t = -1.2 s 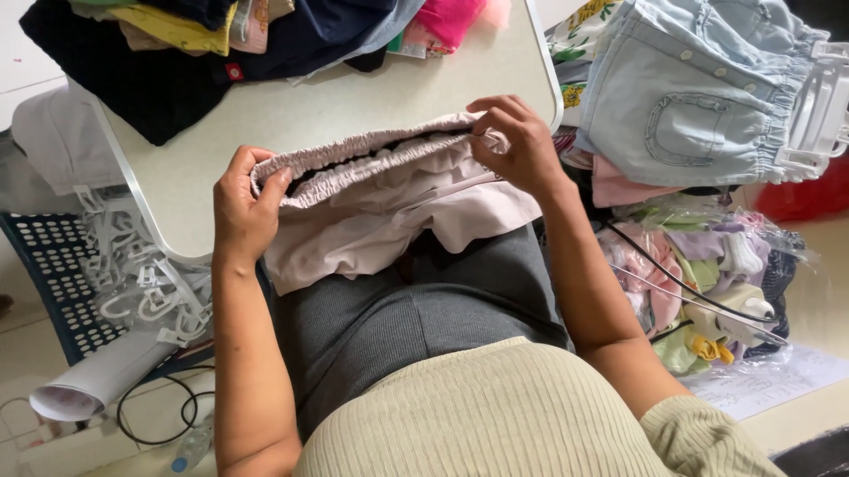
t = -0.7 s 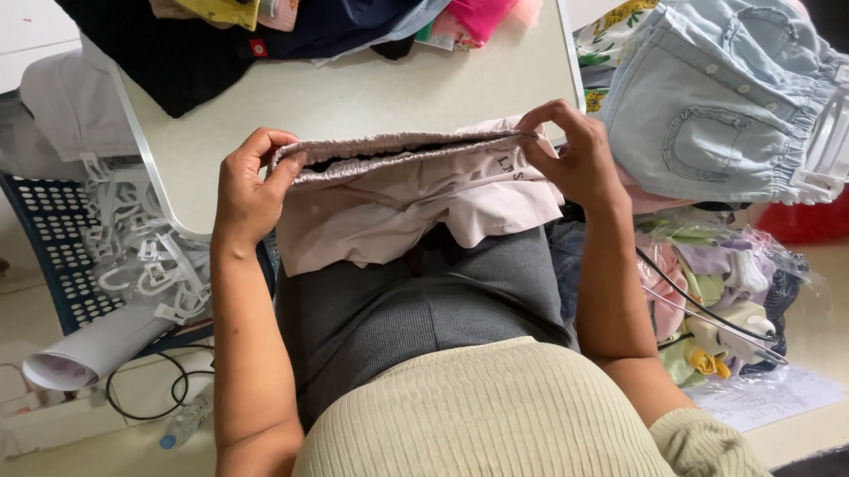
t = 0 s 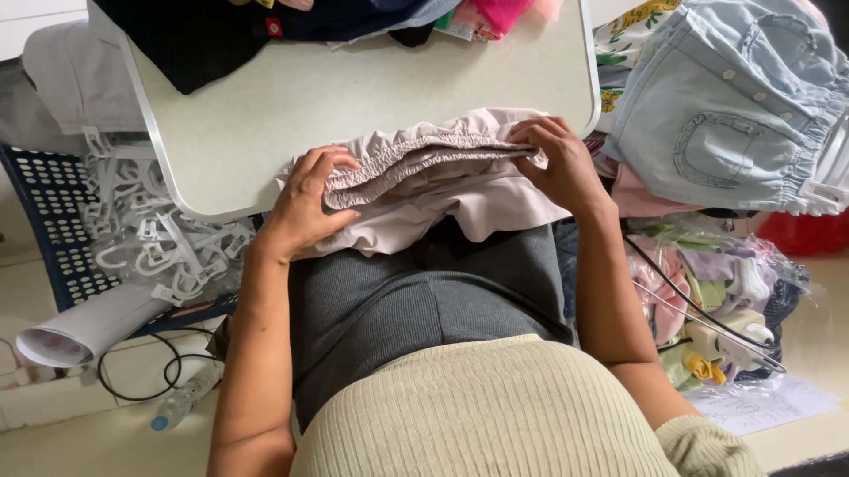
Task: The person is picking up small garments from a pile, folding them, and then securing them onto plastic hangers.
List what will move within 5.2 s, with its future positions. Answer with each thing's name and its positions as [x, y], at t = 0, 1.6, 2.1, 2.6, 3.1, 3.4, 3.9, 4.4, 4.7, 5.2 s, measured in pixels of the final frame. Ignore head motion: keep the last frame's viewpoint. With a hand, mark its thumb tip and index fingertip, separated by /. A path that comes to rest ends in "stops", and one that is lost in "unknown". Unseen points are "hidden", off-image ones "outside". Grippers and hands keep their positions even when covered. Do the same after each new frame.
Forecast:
pale pink shorts with elastic waistband: [424, 186] [416, 105] [414, 132] [417, 129] [413, 130] [417, 140] [416, 138] [416, 143] [423, 143] [436, 154]
left hand: [359, 216]/[357, 167] [257, 30]/[222, 6] [358, 181]/[349, 153] [341, 169]/[345, 167] [328, 180]/[338, 163] [314, 148]/[314, 137] [357, 131]/[356, 107] [425, 141]/[402, 96] [416, 143]/[397, 110] [348, 175]/[321, 146]

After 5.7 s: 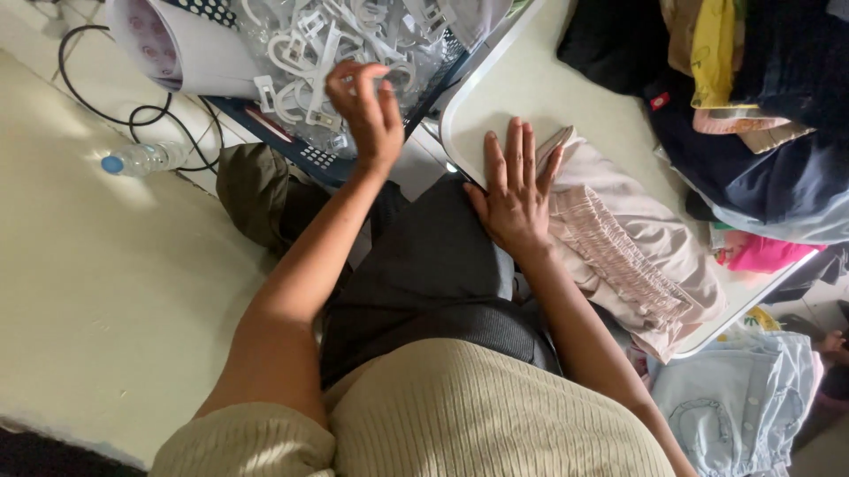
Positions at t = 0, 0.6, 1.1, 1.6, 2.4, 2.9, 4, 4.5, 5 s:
white plastic clip hanger: [324, 69] [340, 103] [332, 23] [677, 236] [632, 301] [653, 285] [682, 320] [680, 238] [673, 309]
left hand: [390, 85]/[390, 74] [344, 139]/[341, 136] [328, 42]/[332, 34] [651, 315]/[670, 324] [693, 317]/[731, 281] [675, 288]/[679, 279] [736, 327]/[774, 278] [752, 277]/[753, 258] [707, 373]/[734, 364]
right hand: [465, 184]/[492, 134] [476, 184]/[497, 139] [493, 195]/[515, 151] [694, 340]/[657, 291] [687, 413]/[672, 393] [771, 405]/[758, 385] [716, 410]/[700, 404] [745, 389]/[742, 352] [722, 383]/[707, 346]

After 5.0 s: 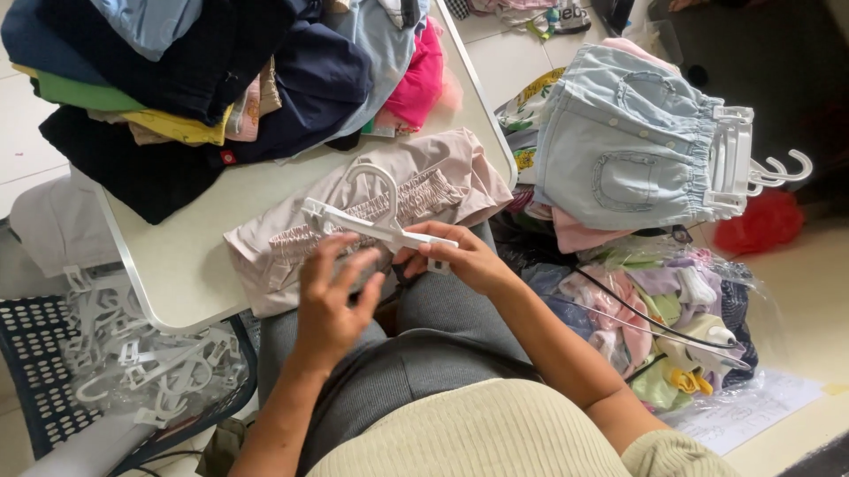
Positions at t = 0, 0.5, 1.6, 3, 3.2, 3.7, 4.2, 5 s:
white plastic clip hanger: [382, 231] [377, 242] [431, 246] [389, 248] [371, 252] [361, 255] [358, 266] [381, 239]
left hand: [380, 276]/[375, 253] [310, 258]/[312, 245] [331, 258]/[316, 242] [307, 261]/[301, 246] [309, 266]/[307, 249] [311, 274]/[308, 261] [308, 277]/[306, 268] [311, 278]/[310, 269]
right hand: [426, 243]/[404, 231] [460, 209]/[425, 213] [376, 262]/[380, 247] [351, 262]/[341, 225] [332, 265]/[308, 223] [325, 263]/[302, 229] [329, 285]/[307, 246] [333, 248]/[346, 254]

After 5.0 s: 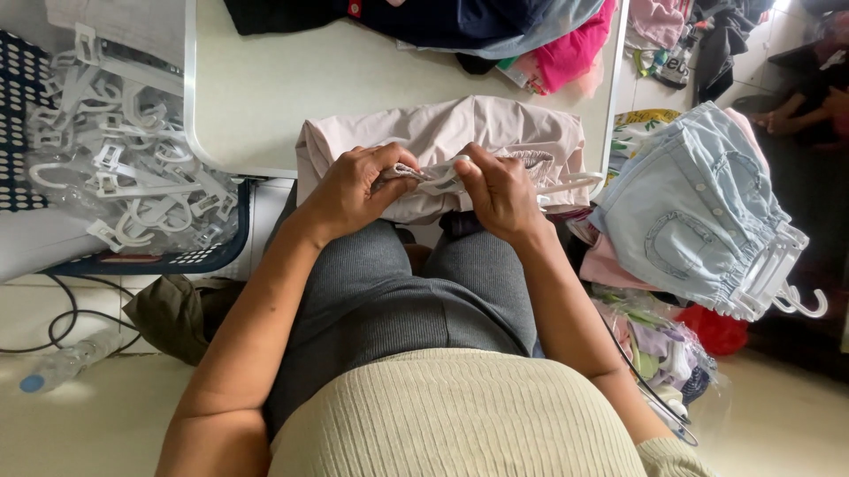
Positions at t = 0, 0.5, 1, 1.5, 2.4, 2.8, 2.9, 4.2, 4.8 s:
pale pink shorts with elastic waistband: [444, 152] [440, 154] [444, 151] [468, 157] [456, 173] [439, 171] [433, 172] [434, 179] [397, 188]
white plastic clip hanger: [511, 186] [495, 186] [481, 189] [480, 191] [458, 130] [443, 117] [439, 117] [458, 170] [462, 204]
left hand: [417, 183]/[419, 173] [412, 187]/[414, 174] [409, 192]/[416, 177] [408, 200]/[398, 190] [402, 160]/[387, 165] [376, 142]/[366, 148] [373, 140]/[361, 144] [387, 192]/[391, 167] [407, 197]/[405, 187]
right hand: [463, 167]/[459, 179] [452, 176]/[447, 180] [452, 178]/[448, 179] [412, 199]/[424, 167] [449, 193]/[443, 190] [511, 167]/[521, 153] [501, 168]/[518, 151] [530, 198]/[540, 185] [457, 191]/[430, 184]

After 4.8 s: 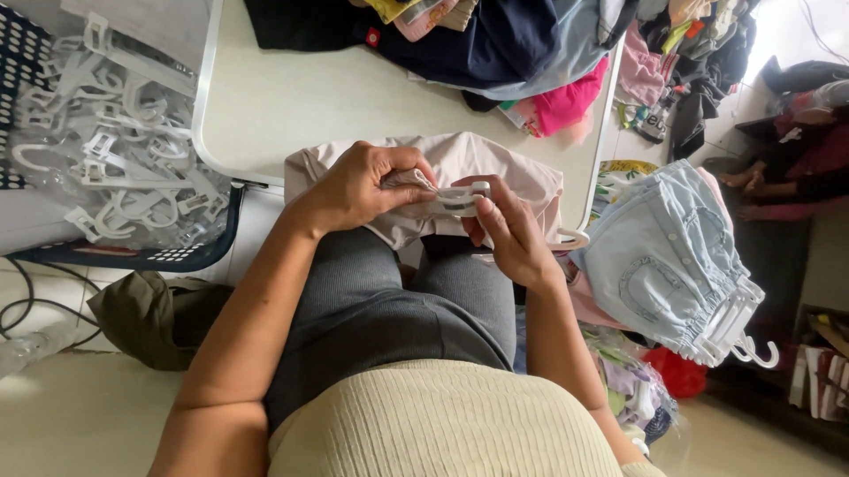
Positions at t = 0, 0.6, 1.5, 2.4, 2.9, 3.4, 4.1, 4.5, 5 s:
pale pink shorts with elastic waistband: [424, 188] [443, 180] [473, 201] [478, 199] [471, 198] [448, 190] stops
white plastic clip hanger: [484, 209] [493, 203] [475, 163] [481, 156] [464, 151] [455, 150] stops
left hand: [433, 198]/[433, 188] [425, 195]/[426, 190] [416, 179]/[398, 178] [406, 167]/[404, 154] [404, 162]/[390, 157] [476, 205]/[482, 188] [483, 197]/[478, 187] [479, 195]/[476, 185] [486, 192]/[478, 186]
right hand: [483, 196]/[456, 188] [471, 186]/[458, 201] [439, 210]/[457, 194] [522, 226]/[531, 218] [498, 215]/[512, 193] [499, 218]/[511, 191] [499, 219]/[509, 191] [502, 211]/[510, 188] [494, 223]/[503, 194]

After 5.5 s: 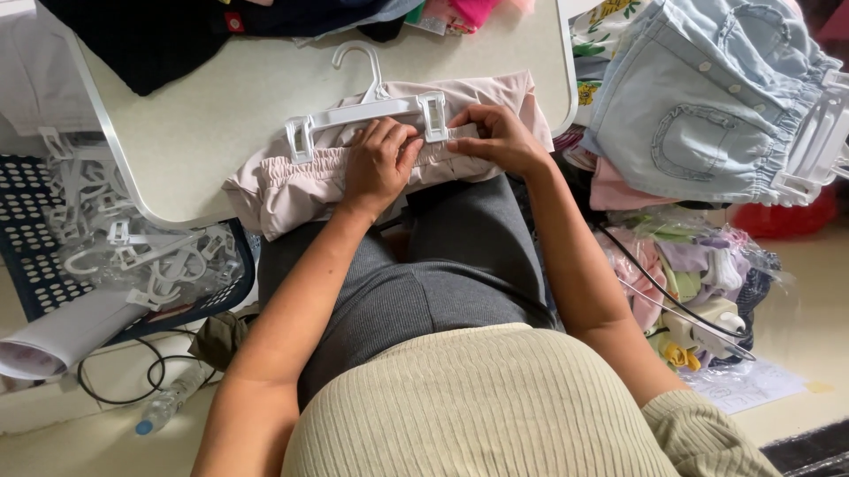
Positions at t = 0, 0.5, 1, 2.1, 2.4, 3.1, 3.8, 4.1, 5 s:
white plastic clip hanger: [367, 110] [367, 116] [373, 124] [363, 117] [365, 117] [363, 121] [367, 127] [363, 126] [382, 127]
left hand: [423, 141]/[414, 135] [438, 115]/[422, 90] [426, 110]/[427, 113] [424, 99]/[413, 107] [425, 97]/[420, 101] [419, 98]/[419, 97] [429, 103]/[421, 108] [420, 124]/[422, 92] [433, 198]/[449, 154]
right hand: [450, 151]/[449, 134] [453, 152]/[450, 135] [456, 153]/[453, 140] [459, 155]/[455, 140] [461, 155]/[457, 141] [464, 150]/[459, 141] [461, 140]/[458, 134] [475, 110]/[460, 120] [466, 126]/[461, 134]

